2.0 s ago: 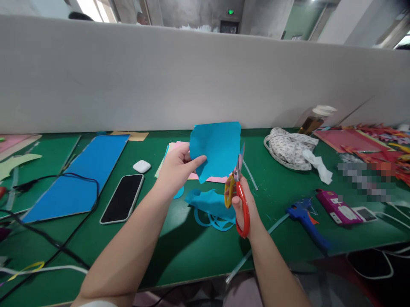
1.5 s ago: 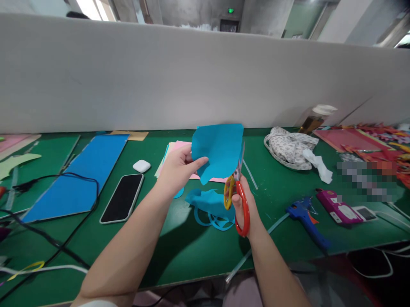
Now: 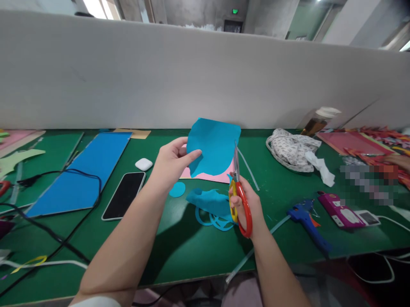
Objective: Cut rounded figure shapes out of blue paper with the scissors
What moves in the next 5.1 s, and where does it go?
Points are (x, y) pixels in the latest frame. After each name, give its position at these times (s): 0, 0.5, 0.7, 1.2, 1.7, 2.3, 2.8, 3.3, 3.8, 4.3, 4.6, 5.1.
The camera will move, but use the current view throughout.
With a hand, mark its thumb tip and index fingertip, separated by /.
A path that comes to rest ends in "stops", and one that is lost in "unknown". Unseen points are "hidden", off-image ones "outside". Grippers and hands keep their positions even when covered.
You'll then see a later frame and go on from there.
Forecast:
turquoise blue paper sheet: (213, 147) (208, 147) (214, 154) (238, 144) (210, 144) (222, 153) (222, 153) (221, 151) (220, 151) (214, 145) (209, 143) (205, 137)
left hand: (204, 150)/(200, 142) (190, 143)/(183, 131) (195, 147)/(194, 149) (230, 170)/(236, 172) (214, 154)/(214, 152) (227, 166)/(222, 158) (228, 166)/(224, 157) (226, 164)/(220, 154) (227, 163)/(222, 152) (217, 160)/(215, 152) (213, 161)/(209, 157) (206, 150)/(204, 146)
right hand: (233, 195)/(230, 174) (227, 193)/(225, 177) (226, 189)/(227, 177) (235, 195)/(237, 172) (222, 206)/(229, 175) (236, 201)/(234, 173) (238, 200)/(234, 173) (236, 199)/(235, 173) (237, 195)/(234, 173) (234, 199)/(230, 175) (232, 201)/(229, 176) (224, 199)/(225, 178)

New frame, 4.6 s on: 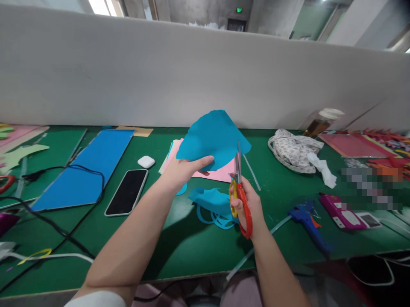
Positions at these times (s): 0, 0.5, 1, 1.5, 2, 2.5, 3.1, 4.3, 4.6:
turquoise blue paper sheet: (213, 142) (209, 135) (211, 139) (220, 149) (220, 147) (219, 145) (217, 143) (225, 154) (221, 148)
left hand: (216, 160)/(212, 155) (209, 148)/(207, 145) (220, 156)/(215, 155) (228, 166)/(221, 162) (225, 164)/(219, 162) (222, 162)/(215, 161) (217, 151)/(213, 151) (230, 164)/(224, 160) (223, 158)/(219, 159)
right hand: (234, 200)/(231, 175) (227, 197)/(227, 176) (227, 201)/(227, 174) (238, 199)/(233, 174) (236, 196)/(231, 175) (234, 195)/(231, 177) (231, 196)/(228, 179) (238, 194)/(234, 176) (236, 192)/(233, 176)

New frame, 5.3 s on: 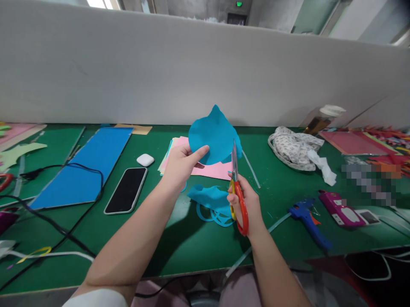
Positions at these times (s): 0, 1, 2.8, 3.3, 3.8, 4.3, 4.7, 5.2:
turquoise blue paper sheet: (213, 138) (220, 150) (221, 151) (220, 152) (213, 148) (213, 152) (215, 157) (212, 156)
left hand: (211, 146)/(207, 152) (224, 161)/(215, 158) (218, 155)/(211, 155) (218, 156)/(211, 154) (208, 148)/(202, 149) (218, 156)/(211, 146) (220, 161)/(216, 155) (217, 161)/(212, 156)
right hand: (227, 189)/(228, 174) (237, 195)/(229, 172) unknown

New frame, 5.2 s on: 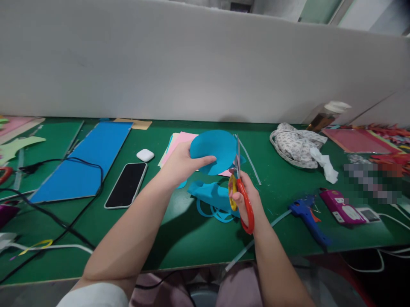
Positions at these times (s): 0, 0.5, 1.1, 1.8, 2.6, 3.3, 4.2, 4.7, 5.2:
red and yellow scissors: (238, 181) (238, 181) (239, 180) (240, 181) (238, 180) (258, 172) (266, 173) (264, 173) (261, 173)
turquoise blue paper sheet: (214, 152) (211, 146) (215, 149) (216, 152) (207, 143) (232, 166) (241, 175) stops
small blue paper circle: (181, 183) (181, 183) (181, 183) (181, 183) (181, 183) (180, 182) (179, 181) (180, 179) (218, 168)
left hand: (219, 157)/(214, 152) (211, 151)/(206, 146) (213, 150)/(208, 149) (215, 153)/(211, 149) (204, 143)/(199, 132) (221, 165)/(225, 152) (181, 184)/(186, 170) (183, 183)/(188, 174) (229, 168)/(224, 162)
right hand: (235, 193)/(229, 171) (229, 190)/(229, 172) (236, 194)/(229, 172) (238, 193)/(229, 173) (233, 188)/(229, 172) (247, 174)/(252, 164) (250, 177)/(259, 163) (248, 177)/(258, 164) (246, 178)/(255, 165)

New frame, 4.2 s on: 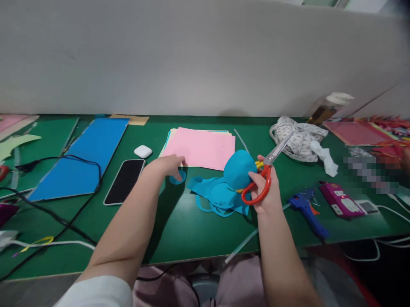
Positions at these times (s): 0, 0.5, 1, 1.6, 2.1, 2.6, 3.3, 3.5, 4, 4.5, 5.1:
red and yellow scissors: (265, 167) (262, 167) (260, 167) (256, 169) (253, 168) (258, 168) (256, 169) (259, 169) (255, 170) stops
turquoise blue paper sheet: (240, 170) (238, 171) (237, 171) (230, 172) (230, 176) (231, 172) stops
small blue paper circle: (177, 177) (179, 175) (215, 163) (224, 168) (227, 174) (231, 175) (232, 173) stops
left hand: (179, 180)/(184, 166) (182, 179)/(186, 170) (227, 163)/(222, 157) (234, 168)/(228, 151) (238, 180)/(228, 136) (231, 172)/(232, 144) (233, 173)/(227, 171) (232, 168)/(227, 166) (236, 170)/(232, 159) stops
right hand: (248, 171)/(258, 158) (247, 172)/(256, 158) (244, 172)/(254, 159) (239, 173)/(249, 160) (235, 172)/(246, 159) (240, 172)/(253, 158) (239, 175)/(250, 157) (242, 172)/(253, 157) (237, 174)/(248, 160) stops

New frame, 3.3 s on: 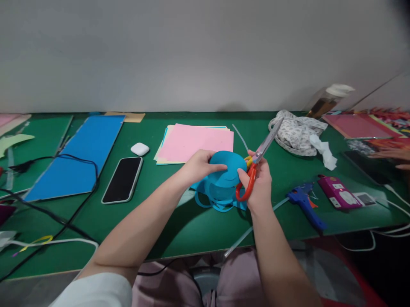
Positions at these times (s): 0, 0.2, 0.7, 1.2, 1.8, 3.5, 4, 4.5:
red and yellow scissors: (254, 164) (258, 164) (253, 165) (250, 166) (250, 165) (224, 178) stops
turquoise blue paper sheet: (227, 169) (226, 164) (229, 166) (228, 167) (227, 166) (206, 141) stops
small blue paper circle: (229, 169) (229, 164) (231, 168) (230, 167) (228, 167) (209, 144) stops
left hand: (231, 168)/(225, 167) (229, 163)/(225, 162) (233, 165)/(230, 154) (233, 165)/(229, 152) (231, 165)/(228, 152) (207, 140)/(193, 119) stops
right hand: (237, 170)/(248, 152) (239, 168)/(251, 152) (235, 169)/(246, 155) (234, 170)/(244, 156) (234, 169)/(245, 155) (211, 187)/(220, 164) (216, 186)/(220, 165) (215, 184)/(220, 164)

